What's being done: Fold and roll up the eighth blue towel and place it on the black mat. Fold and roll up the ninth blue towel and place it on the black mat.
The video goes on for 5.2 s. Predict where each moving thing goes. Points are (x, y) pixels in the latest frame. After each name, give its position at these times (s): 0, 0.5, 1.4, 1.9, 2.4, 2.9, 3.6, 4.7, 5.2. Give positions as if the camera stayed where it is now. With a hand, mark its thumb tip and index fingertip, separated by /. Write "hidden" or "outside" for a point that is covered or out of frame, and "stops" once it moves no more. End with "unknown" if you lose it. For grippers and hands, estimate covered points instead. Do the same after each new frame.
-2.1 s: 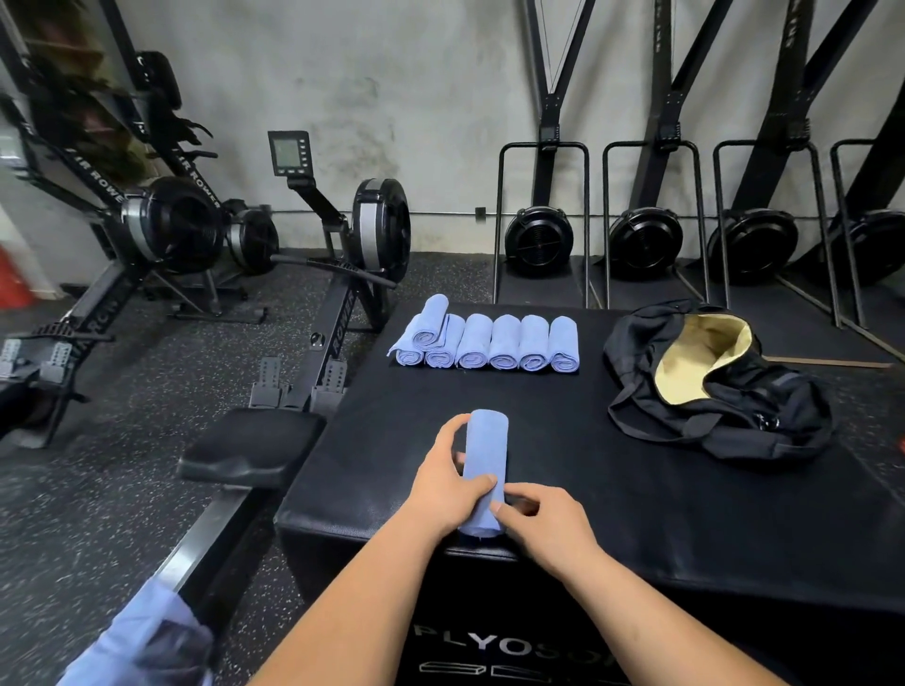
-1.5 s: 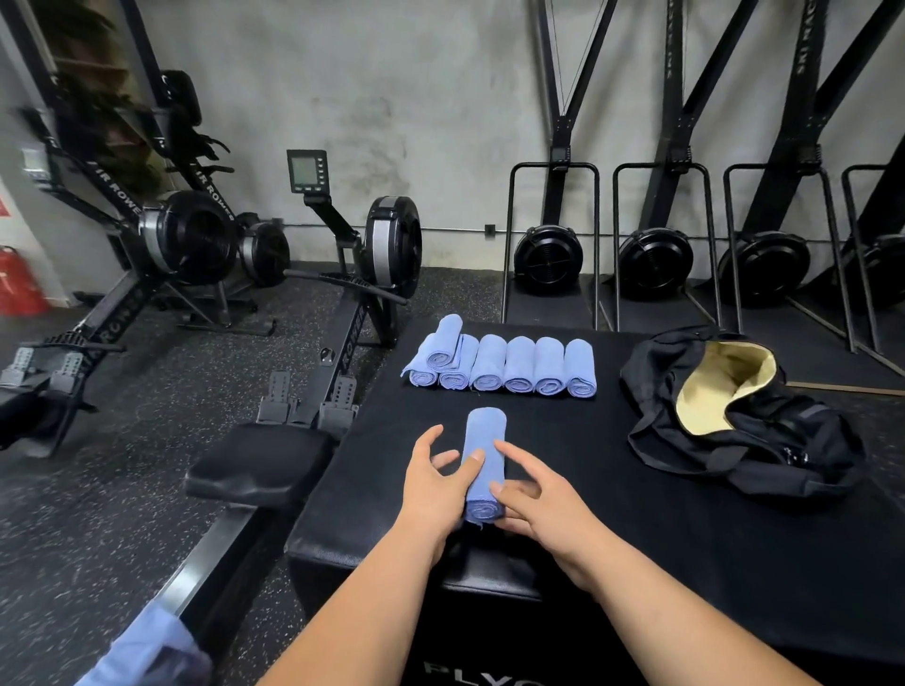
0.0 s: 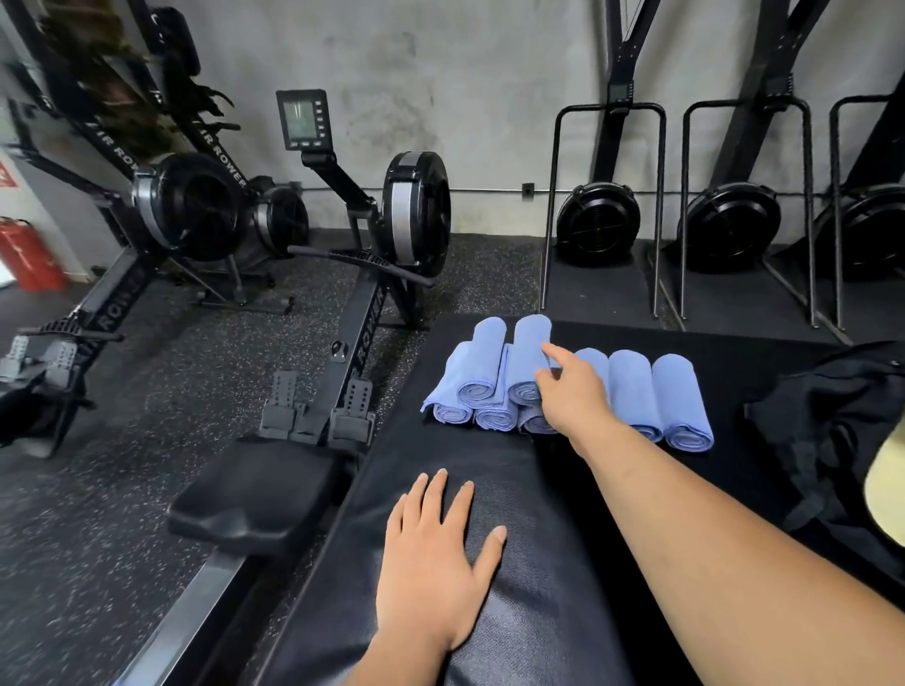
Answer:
left hand: (501, 522)/(472, 470) (498, 524)/(472, 472) (468, 538)/(459, 496) (318, 659)/(302, 579) outside outside outside outside outside
right hand: (544, 369)/(544, 342) (527, 378)/(533, 356) (495, 512)/(506, 444) (337, 636)/(353, 534) outside outside outside outside outside

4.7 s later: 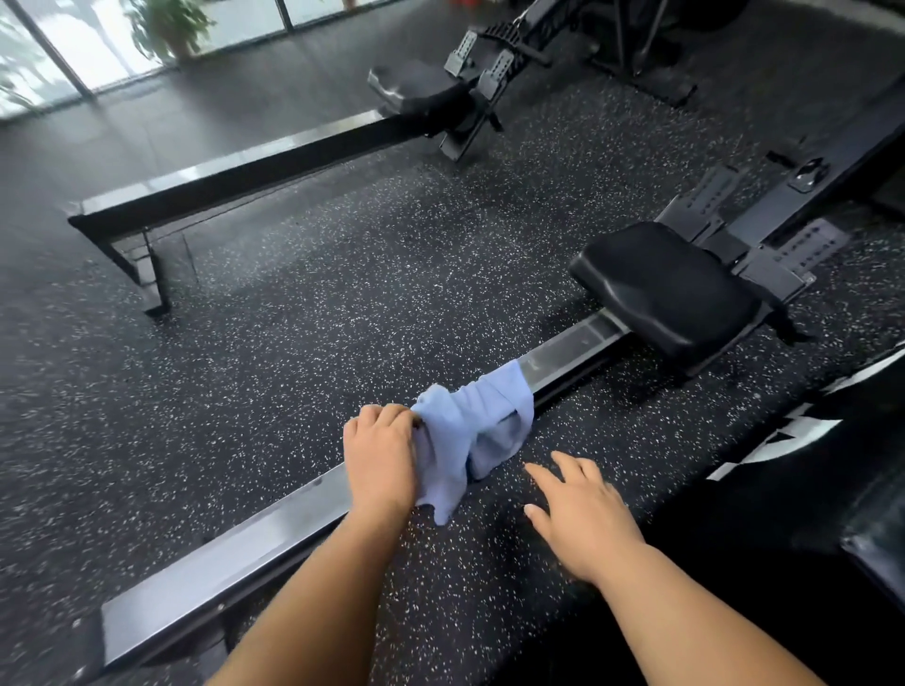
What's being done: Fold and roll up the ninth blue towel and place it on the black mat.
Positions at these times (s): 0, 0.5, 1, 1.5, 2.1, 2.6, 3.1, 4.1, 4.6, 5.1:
loose blue towel: (467, 431) (471, 435) (595, 437) outside outside outside outside outside outside outside
left hand: (413, 428)/(415, 428) (421, 378)/(424, 371) (621, 344)/(663, 316) unknown
right hand: (529, 499)/(531, 458) (544, 493)/(542, 437) (689, 477)/(729, 359) outside unknown

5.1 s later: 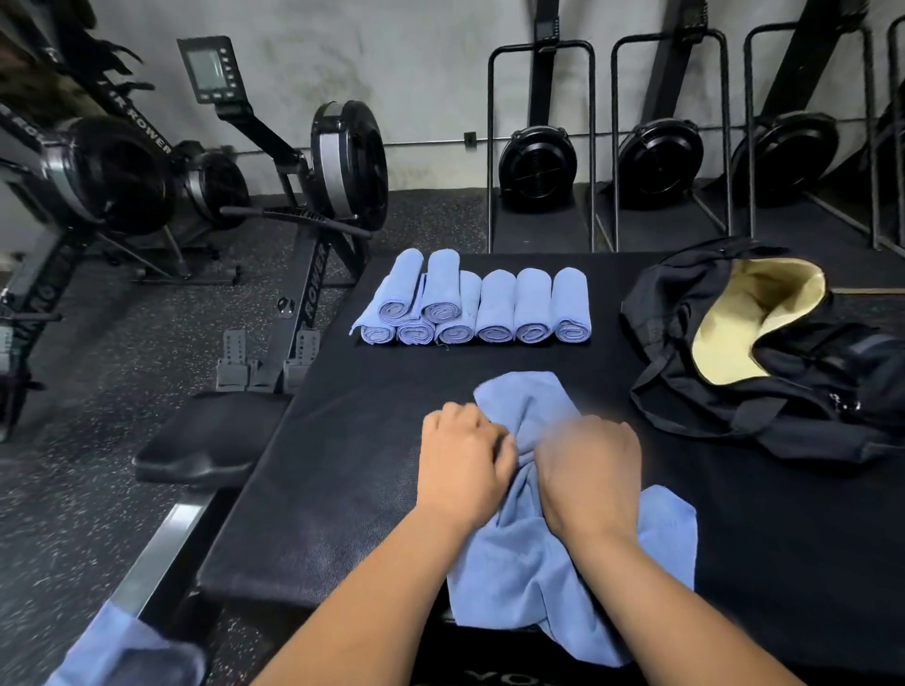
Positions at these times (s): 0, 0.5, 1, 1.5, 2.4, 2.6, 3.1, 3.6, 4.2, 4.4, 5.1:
loose blue towel: (537, 521) (537, 521) (539, 513) (536, 506) (545, 485) (546, 490) (531, 488) (525, 488) (535, 473) (538, 472) (537, 465)
left hand: (504, 433)/(503, 444) (483, 410)/(481, 401) (491, 367)/(473, 378) (460, 381)/(463, 349) (474, 462)/(470, 437) (530, 559)/(522, 498) (485, 503)/(458, 494) (484, 545)/(496, 501) (536, 554)/(545, 497) (574, 584)/(578, 507) (608, 518)/(600, 517)
right hand: (553, 437)/(564, 450) (546, 451)/(543, 436) (558, 442)/(564, 429) (557, 440)/(568, 426) (549, 440)/(559, 413) (550, 478)/(552, 431) (557, 572)/(549, 549) (550, 544)/(550, 503) (624, 545)/(621, 522) (607, 578)/(608, 539) (647, 521)/(648, 521)

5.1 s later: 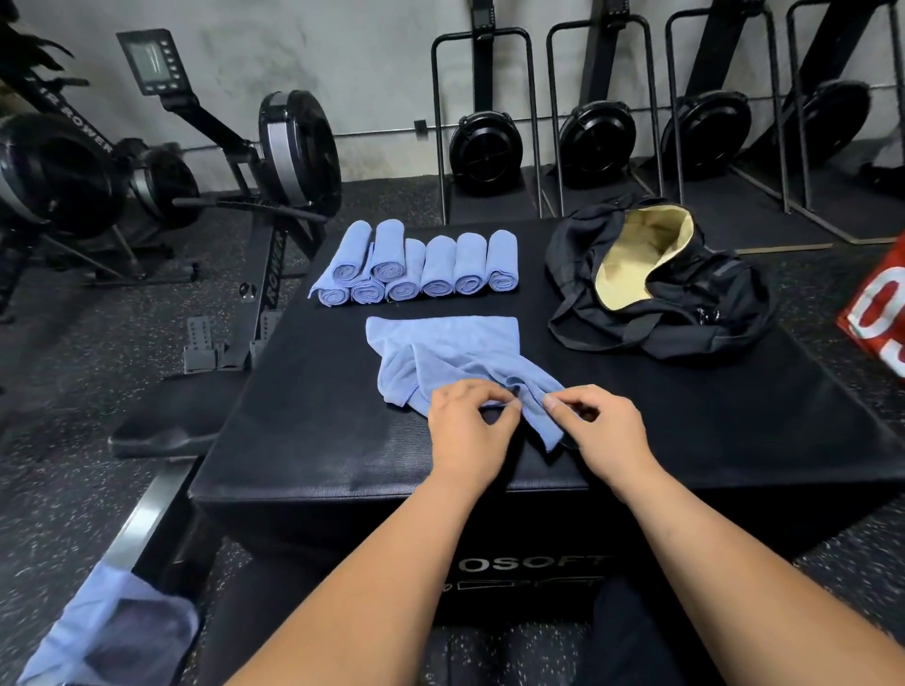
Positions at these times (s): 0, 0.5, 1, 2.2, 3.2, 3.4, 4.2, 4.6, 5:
loose blue towel: (464, 372) (468, 373) (466, 387) (452, 371) (462, 427) (461, 424) (457, 429) (460, 427) (452, 370)
left hand: (518, 404)/(513, 405) (506, 401)/(501, 395) (408, 366)/(410, 366) (369, 339)/(374, 337) (367, 373)/(358, 382) (362, 352)/(359, 364) (369, 364)/(363, 365) (364, 371)/(356, 372) (340, 312)/(331, 316)
right hand: (548, 404)/(548, 403) (546, 430)/(541, 406) (553, 408)/(549, 399) (539, 334)/(538, 338) (544, 366)/(541, 371) (531, 353)/(530, 357) (528, 350)/(530, 351) (532, 357)/(532, 347) (550, 303)/(555, 301)

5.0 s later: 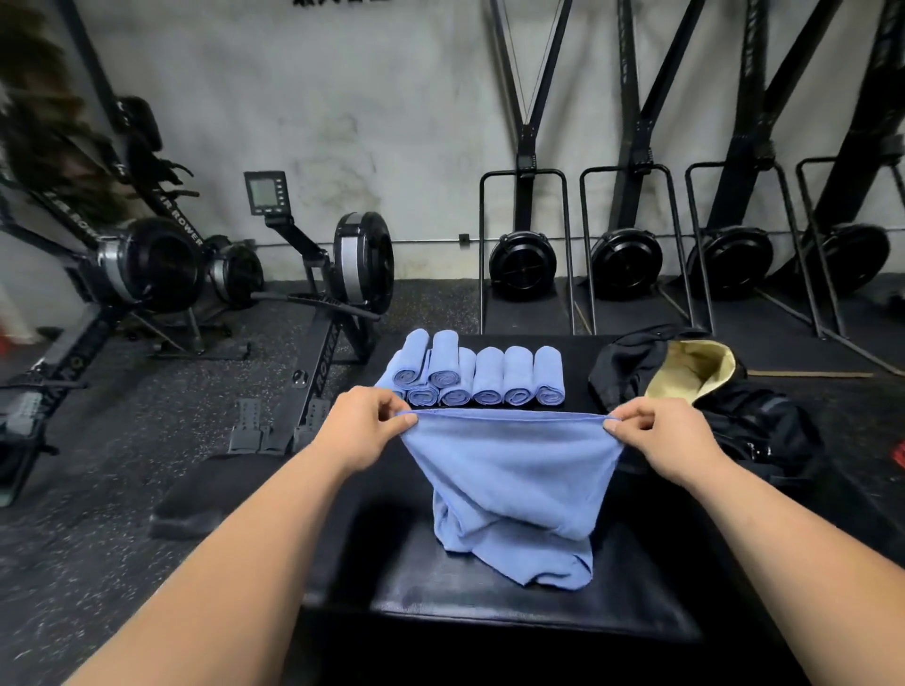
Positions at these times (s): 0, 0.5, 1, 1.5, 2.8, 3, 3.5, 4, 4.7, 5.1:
loose blue towel: (512, 488) (517, 406) (529, 399) (529, 410) (520, 549) (520, 552) (508, 521) (507, 518) (516, 523) (517, 526)
left hand: (411, 421)/(404, 425) (401, 324)/(395, 329) (412, 305)/(404, 311) (393, 302)/(385, 307) (409, 440)/(397, 446) (410, 444)/(403, 452) (475, 502)/(455, 466) (509, 550)/(499, 504) (511, 553)/(499, 506) (519, 567)/(501, 509)
right hand: (607, 430)/(612, 429) (632, 321)/(640, 319) (654, 293)/(663, 294) (645, 302)/(650, 300) (611, 436)/(614, 442) (605, 438)/(606, 445) (580, 474)/(571, 462) (639, 551)/(624, 550) (633, 564)/(643, 568) (650, 591)/(636, 580)

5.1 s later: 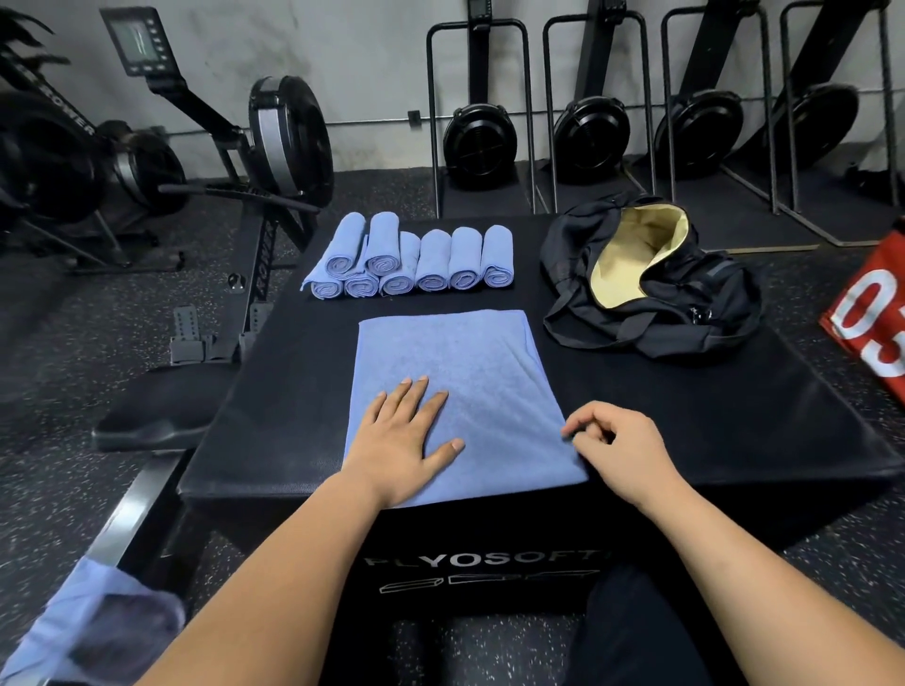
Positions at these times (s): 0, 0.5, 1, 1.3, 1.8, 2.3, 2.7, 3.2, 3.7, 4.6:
left hand: (458, 440)/(443, 390) (470, 409)/(450, 366) (471, 405)/(452, 363) (469, 406)/(452, 365) (468, 406)/(450, 365) (466, 406)/(437, 363) (453, 408)/(438, 369) (403, 488)/(402, 421) (390, 491)/(402, 449) (353, 445)/(327, 482)
right hand: (583, 448)/(569, 440) (540, 339)/(527, 331) (520, 317)/(521, 321) (519, 313)/(524, 315) (501, 310)/(507, 299) (459, 355)/(475, 328) (490, 405)/(497, 372) (525, 460)/(518, 429) (522, 486)/(518, 443) (560, 434)/(569, 446)

